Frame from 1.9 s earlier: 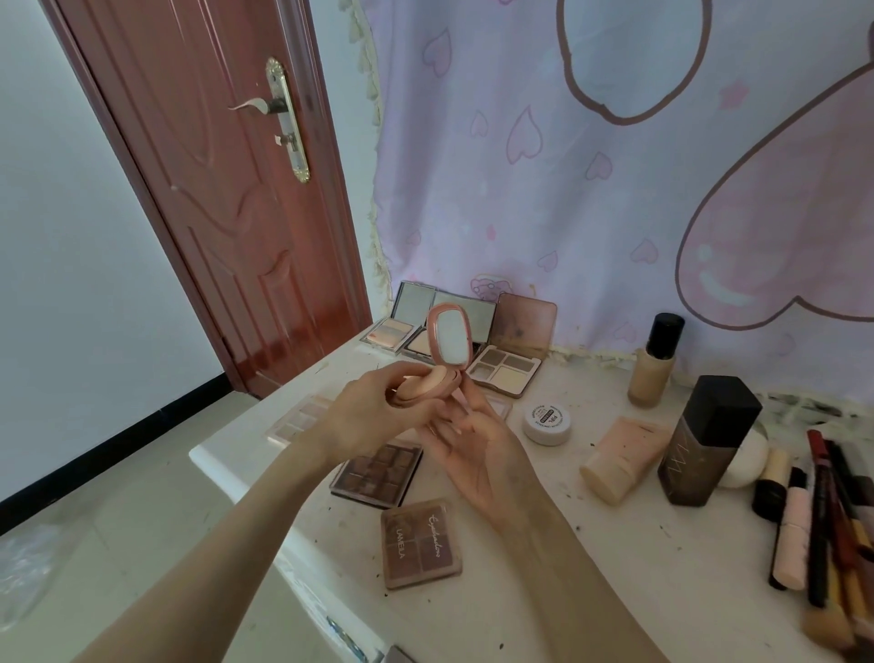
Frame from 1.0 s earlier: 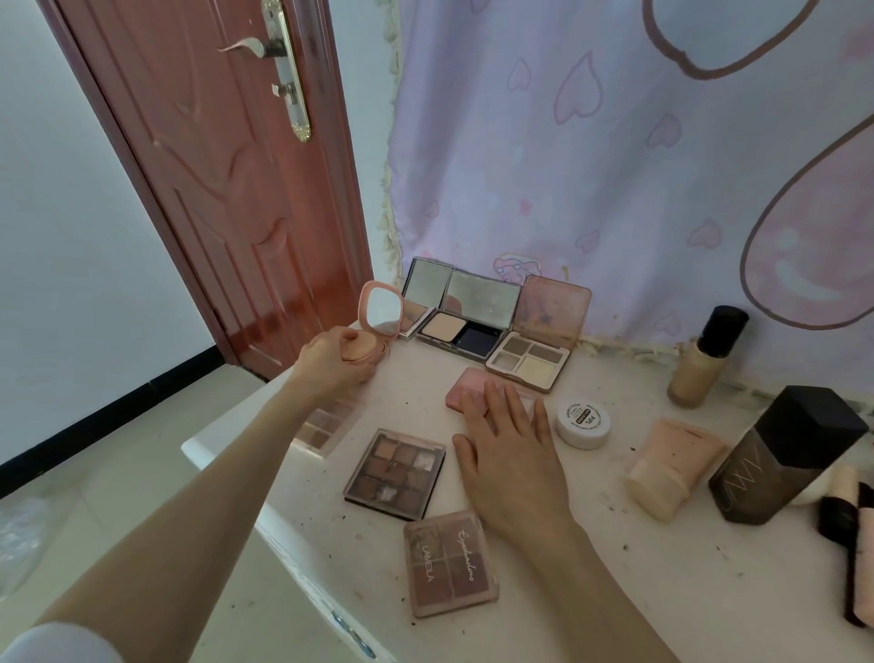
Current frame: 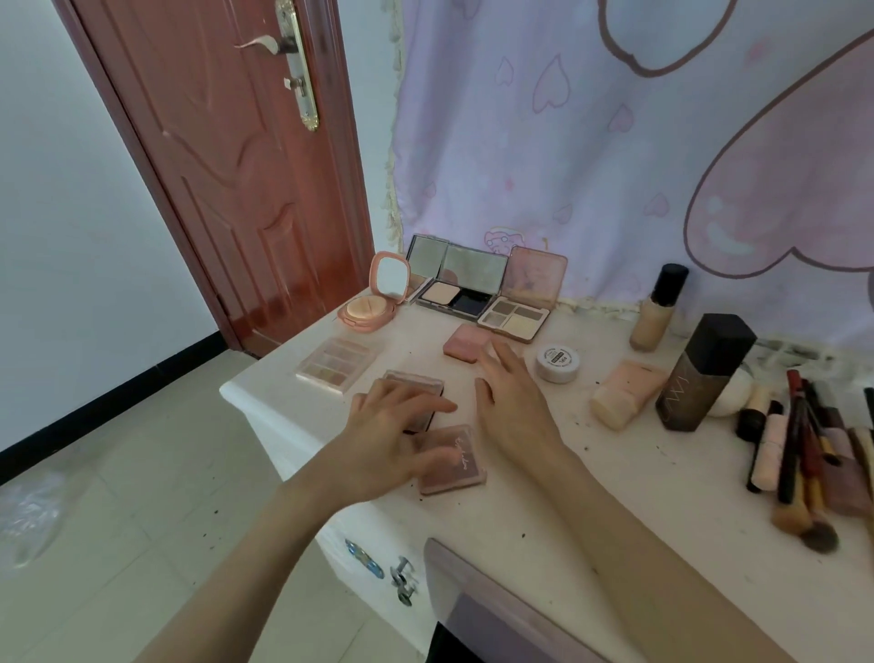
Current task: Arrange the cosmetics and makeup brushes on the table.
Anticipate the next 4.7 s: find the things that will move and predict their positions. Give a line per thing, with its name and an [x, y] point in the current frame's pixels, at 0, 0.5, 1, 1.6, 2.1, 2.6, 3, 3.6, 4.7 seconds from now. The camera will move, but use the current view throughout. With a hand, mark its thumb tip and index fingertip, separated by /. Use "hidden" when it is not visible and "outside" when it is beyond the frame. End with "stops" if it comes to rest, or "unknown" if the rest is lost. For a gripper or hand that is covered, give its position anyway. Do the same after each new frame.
pink four-pan eyeshadow palette: [448, 458] [469, 406] [497, 383] [504, 374] [511, 370] [520, 367] [501, 370] [486, 337] [412, 322]
left hand: [459, 453]/[462, 401] [489, 428]/[476, 369] [522, 405]/[511, 344] [527, 405]/[537, 337] [518, 390]/[545, 342] [520, 364]/[548, 324] [490, 287]/[503, 277] [497, 351]/[448, 288] [420, 332]/[390, 299]
right hand: [481, 373]/[474, 343] [501, 387]/[475, 386] [506, 368]/[480, 362] [517, 355]/[477, 360] [526, 348]/[483, 338] [541, 339]/[490, 342] [524, 356]/[475, 358] [495, 328]/[462, 328] [451, 292]/[446, 283]

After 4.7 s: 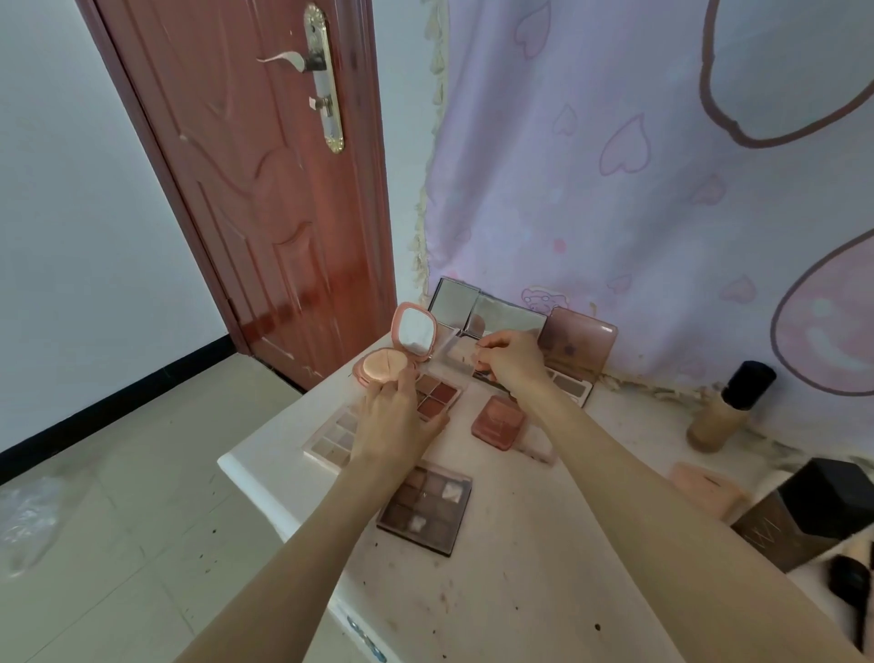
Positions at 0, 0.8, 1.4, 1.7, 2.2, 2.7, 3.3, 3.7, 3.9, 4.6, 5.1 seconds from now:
small pink blush compact: [498, 422] [498, 422] [504, 422] [521, 422] [587, 503] [592, 530] [504, 483] [509, 444] [498, 418] [478, 406] [478, 406]
left hand: [446, 407]/[413, 364] [465, 404]/[440, 364] [500, 435]/[489, 414] [517, 449]/[515, 412] [586, 537]/[567, 471] [578, 545]/[607, 471] [511, 383]/[526, 390] [505, 374]/[494, 340] [515, 448]/[462, 388] [485, 423]/[454, 381] [482, 418]/[457, 381]
right hand: [482, 356]/[477, 348] [515, 338]/[505, 330] [545, 493]/[531, 458] [540, 439]/[519, 424] [619, 483]/[545, 456] [636, 528]/[552, 479] [524, 468]/[508, 449] [533, 403]/[521, 405] [523, 390]/[515, 390] [514, 375]/[504, 374] [515, 371]/[504, 370]

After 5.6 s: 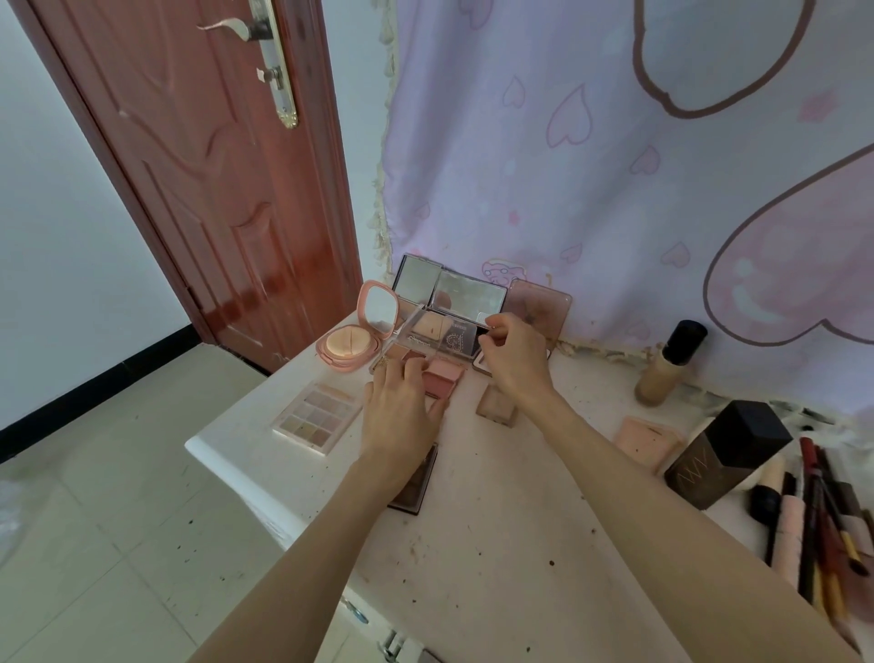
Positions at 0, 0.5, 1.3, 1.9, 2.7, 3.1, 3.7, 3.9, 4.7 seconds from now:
small clear square highlighter compact: [496, 405] [491, 401] [493, 447] [513, 443] [493, 442] [479, 431] [474, 398] stops
round white printed lid: [579, 427] [579, 427] [579, 427] [579, 427] [579, 427] hidden hidden hidden [564, 417]
left hand: [444, 392]/[424, 358] [477, 445]/[472, 416] [479, 463]/[491, 424] [520, 453]/[503, 441] [486, 399]/[491, 416] [480, 378]/[474, 358] [478, 405]/[440, 401] [475, 400]/[437, 395] [517, 460]/[515, 434]
right hand: [488, 334]/[484, 319] [498, 405]/[495, 387] [504, 455]/[509, 423] [525, 443]/[524, 425] [506, 459]/[506, 423] [508, 404]/[502, 405] [504, 375]/[490, 374] [509, 373]/[494, 371] [538, 422]/[559, 399]

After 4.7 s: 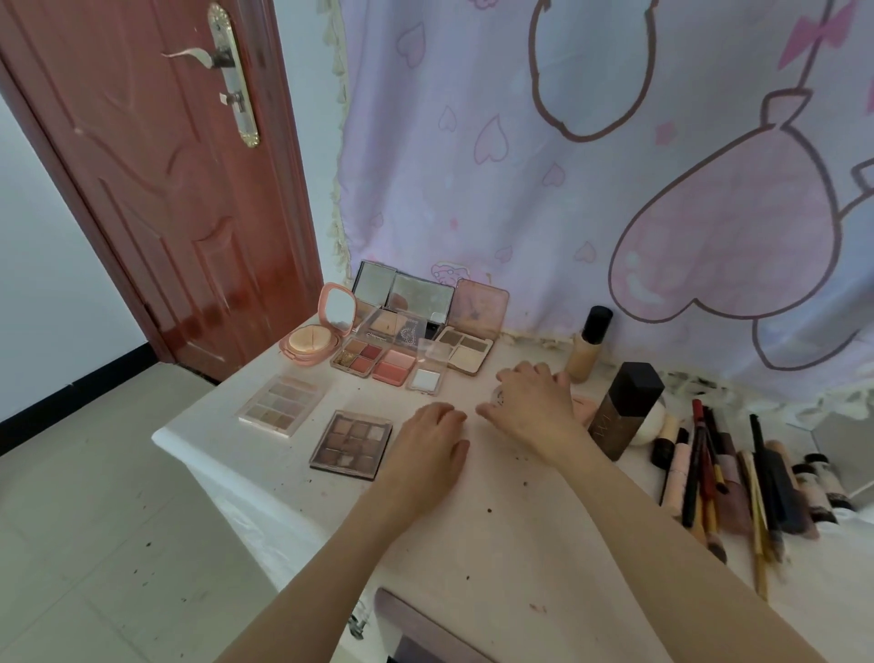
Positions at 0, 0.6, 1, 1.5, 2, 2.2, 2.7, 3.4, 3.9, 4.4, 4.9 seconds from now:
small round concealer pot: [500, 401] [483, 423] [488, 435] [490, 439] [479, 421] [465, 397] [462, 384] stops
round white printed lid: [501, 392] [475, 421] [478, 434] [478, 437] [429, 402] [415, 397] [433, 415] [454, 425] [489, 405] [496, 401] [499, 402]
left hand: [462, 430]/[461, 410] [486, 450]/[468, 390] [483, 444]/[474, 398] [494, 455]/[484, 396] [443, 408]/[425, 367] [431, 408]/[413, 365] [451, 431]/[425, 378] [474, 443]/[439, 379] [467, 444]/[449, 396] [457, 443]/[445, 431] [410, 458]/[420, 437]
right hand: [480, 398]/[499, 379] [474, 383]/[470, 413] [482, 400]/[456, 430] [486, 398]/[456, 425] [482, 412]/[481, 404] [453, 400]/[475, 378] [451, 397]/[474, 355] [451, 424]/[451, 424] [473, 417]/[496, 416] [493, 404]/[498, 377] [464, 415]/[455, 399]

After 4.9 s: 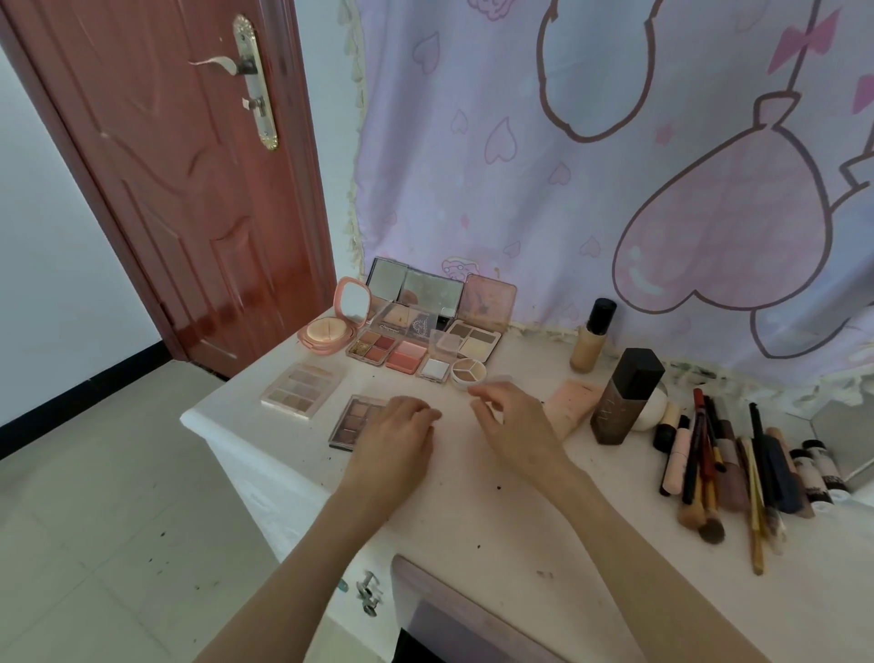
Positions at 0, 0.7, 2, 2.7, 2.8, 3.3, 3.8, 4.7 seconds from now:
dark nine-pan eyeshadow palette: [358, 424] [422, 401] [497, 382] [484, 392] [466, 401] [415, 422] [376, 390] [293, 374]
white nine-pan palette with clear lid: [302, 388] [302, 388] [302, 388] [302, 388] [302, 388] [302, 388] [289, 388] [240, 393]
left hand: [423, 439]/[432, 420] [421, 416]/[417, 390] [496, 409]/[491, 382] [470, 353]/[480, 342] [442, 328]/[455, 326] [408, 332]/[424, 324] [303, 403]/[285, 374] [262, 403]/[231, 379]
right hand: [474, 399]/[466, 385] [445, 418]/[426, 420] [524, 376]/[480, 374] [505, 386]/[455, 386] [490, 399]/[449, 384] [434, 373]/[425, 373] [400, 347]/[394, 342] [329, 348]/[330, 348]

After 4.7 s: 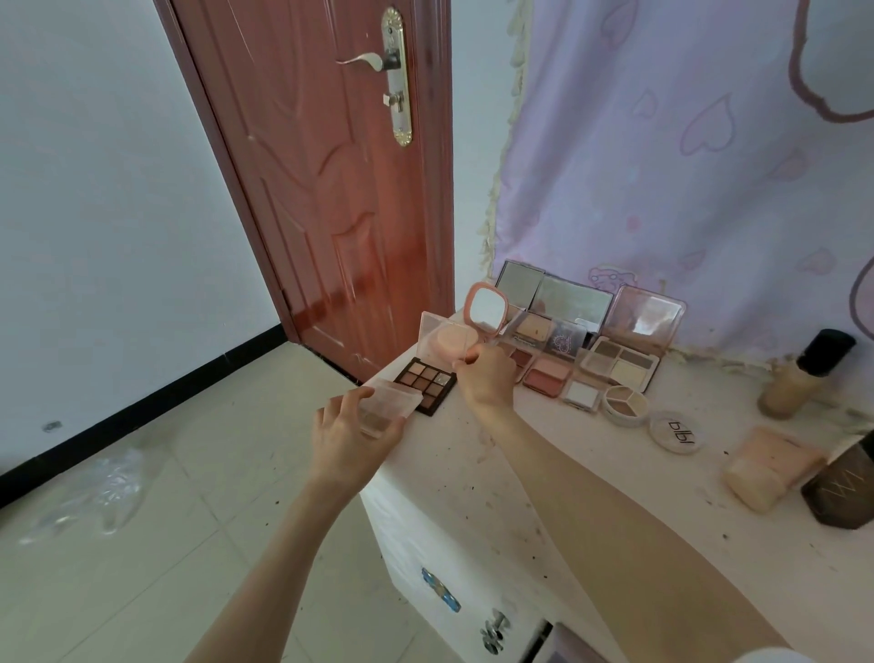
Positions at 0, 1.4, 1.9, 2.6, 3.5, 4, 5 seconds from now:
white nine-pan palette with clear lid: [386, 407] [668, 463] [691, 464] [648, 450] [630, 464] [503, 436] [495, 414]
left hand: [400, 415]/[370, 386] [661, 475]/[636, 407] [658, 451]/[665, 396] [600, 389]/[571, 338] [607, 479]/[554, 409] [511, 445]/[451, 396] [500, 436]/[467, 400]
right hand: [462, 359]/[461, 358] [652, 417]/[587, 411] [656, 410]/[594, 407] [641, 417]/[588, 401] [647, 405]/[592, 404] [555, 367]/[541, 382] [554, 361]/[546, 346]

